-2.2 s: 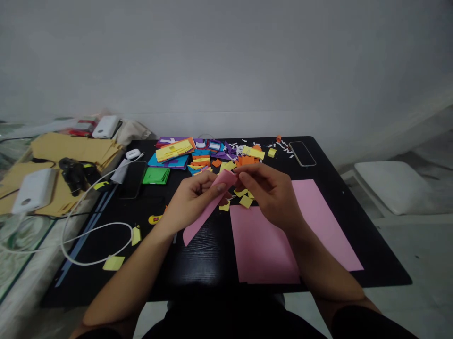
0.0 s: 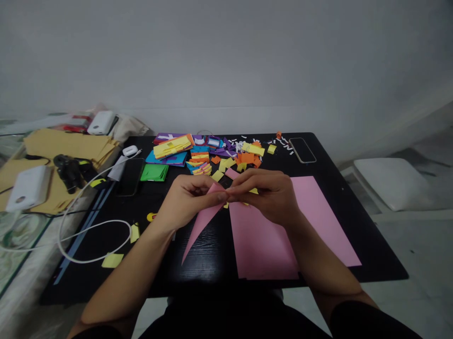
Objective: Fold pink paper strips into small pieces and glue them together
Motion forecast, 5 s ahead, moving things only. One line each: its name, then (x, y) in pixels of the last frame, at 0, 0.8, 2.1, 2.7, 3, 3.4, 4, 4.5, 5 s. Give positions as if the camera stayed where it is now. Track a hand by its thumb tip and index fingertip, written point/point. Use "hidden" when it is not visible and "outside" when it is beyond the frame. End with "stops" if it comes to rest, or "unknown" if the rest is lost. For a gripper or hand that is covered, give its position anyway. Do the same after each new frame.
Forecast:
pink paper strip: (205, 216) (205, 221) (219, 159) (238, 191) (241, 203) (237, 208) (238, 210) (239, 210) (242, 209)
left hand: (230, 197)/(224, 198) (220, 179)/(219, 191) (188, 162)/(186, 165) (222, 183)/(218, 187) (225, 184)/(218, 192) (227, 192)/(222, 198) (227, 192)/(222, 195) (219, 188)/(226, 182) (219, 190)/(225, 184)
right hand: (226, 200)/(228, 196) (226, 184)/(231, 189) (266, 150)/(268, 157) (224, 183)/(226, 177) (224, 183)/(227, 179) (223, 183)/(224, 183) (225, 179)/(225, 183) (222, 182)/(222, 181) (221, 184)/(224, 175)

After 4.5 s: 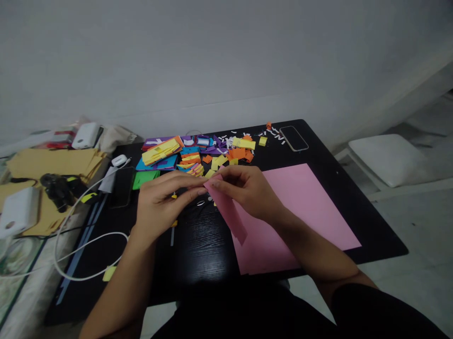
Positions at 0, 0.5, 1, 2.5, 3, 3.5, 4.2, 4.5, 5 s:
pink paper strip: (228, 209) (231, 208) (230, 209) (228, 208) (224, 203) (225, 210) (224, 236) (222, 232) (224, 230)
left hand: (206, 190)/(211, 182) (206, 191)/(211, 185) (206, 192)/(212, 186) (203, 189)/(200, 199) (200, 188)/(199, 197) (206, 187)/(206, 191) (214, 230)/(214, 226) (211, 229)/(212, 230) (212, 240)/(222, 231)
right hand: (206, 183)/(207, 182) (206, 185)/(209, 175) (207, 187)/(210, 178) (204, 191)/(208, 181) (207, 183)/(208, 185) (201, 194)/(204, 196) (228, 235)/(228, 232) (229, 230)/(228, 234) (235, 230)/(229, 234)

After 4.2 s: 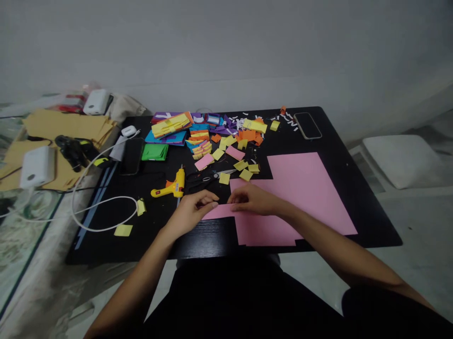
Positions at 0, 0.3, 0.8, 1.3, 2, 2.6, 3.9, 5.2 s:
left hand: (217, 203)/(218, 200) (214, 203)/(215, 205) (214, 213)/(224, 207) (215, 216)/(223, 208) (214, 221)/(224, 208) (230, 223)/(225, 203) (212, 223)/(208, 205) (210, 223)/(204, 207)
right hand: (230, 209)/(230, 207) (231, 206)/(229, 210) (236, 207)/(230, 211) (238, 208)/(229, 210) (236, 211)/(226, 202) (251, 208)/(249, 198) (252, 203)/(250, 198) (242, 198)/(249, 208)

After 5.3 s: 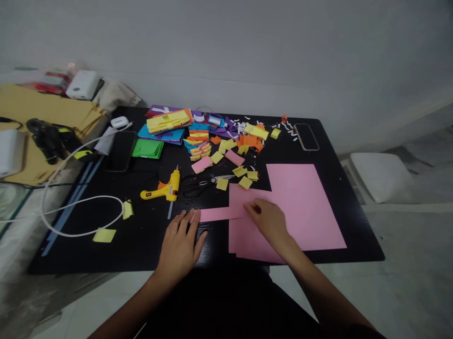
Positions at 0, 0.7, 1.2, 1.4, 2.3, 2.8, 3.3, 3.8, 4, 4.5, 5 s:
pink paper strip: (223, 214) (218, 214) (223, 212) (223, 213) (219, 213) (215, 214) (217, 208) (218, 213) (221, 218) (230, 232) (229, 230)
left hand: (203, 230)/(199, 212) (203, 230)/(199, 212) (203, 230)/(198, 211) (202, 230)/(198, 211) (201, 208)/(200, 211) (187, 210)/(186, 213) (206, 218)/(204, 202) (207, 205)/(200, 197) (213, 209)/(208, 196) (221, 212)/(218, 195) (228, 206)/(228, 201)
right hand: (246, 204)/(255, 216) (223, 206)/(227, 213) (252, 204)/(258, 212) (255, 204)/(262, 213) (233, 206)/(233, 209) (227, 214)/(225, 205) (229, 211)/(226, 214) (231, 221)/(229, 223) (224, 235)/(227, 228) (222, 224)/(224, 220) (224, 219)/(225, 213)

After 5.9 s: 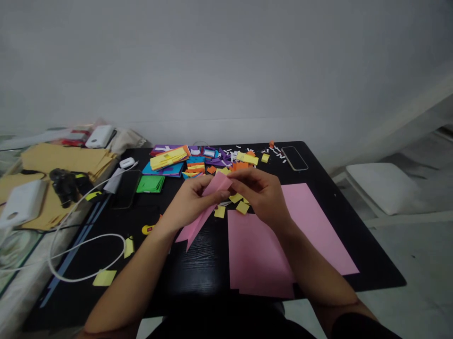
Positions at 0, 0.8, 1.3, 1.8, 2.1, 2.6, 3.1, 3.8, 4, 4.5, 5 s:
pink paper strip: (206, 208) (199, 220) (198, 226) (197, 230) (197, 231) (198, 232) (199, 235) (204, 235) (209, 220) (221, 201) (220, 202)
left hand: (230, 192)/(228, 193) (226, 190)/(224, 196) (224, 188)/(219, 199) (224, 191)/(220, 202) (224, 194)/(220, 201) (225, 197)/(222, 203) (226, 200)/(223, 203) (225, 192)/(224, 200) (230, 192)/(225, 203) (231, 195)/(228, 198) (231, 195)/(226, 203)
right hand: (229, 180)/(228, 178) (226, 190)/(226, 185) (224, 197)/(225, 185) (224, 195)/(227, 190) (223, 199)/(226, 193) (224, 200)/(226, 195) (224, 203)/(226, 198) (226, 194)/(230, 197) (231, 186)/(235, 190) (249, 167)/(251, 172) (234, 179)/(242, 184)

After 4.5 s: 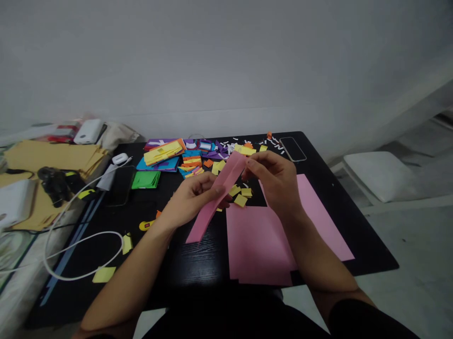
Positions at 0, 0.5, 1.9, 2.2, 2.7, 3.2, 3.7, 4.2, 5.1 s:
pink paper strip: (217, 195) (216, 196) (235, 200) (240, 206) (239, 204) (238, 205) (224, 195) (199, 178) (210, 182)
left hand: (228, 188)/(225, 191) (228, 188)/(223, 197) (222, 185)/(215, 190) (221, 184)/(214, 191) (222, 185)/(216, 194) (219, 181)/(212, 187) (203, 172)/(200, 181) (182, 162)/(179, 171) (175, 160)/(181, 173)
right hand: (245, 159)/(247, 164) (230, 171)/(239, 177) (213, 192)/(218, 191) (216, 191)/(222, 191) (217, 185)/(220, 189) (214, 190)/(217, 196) (211, 197)/(216, 201) (215, 198)/(221, 203) (232, 201)/(231, 200)

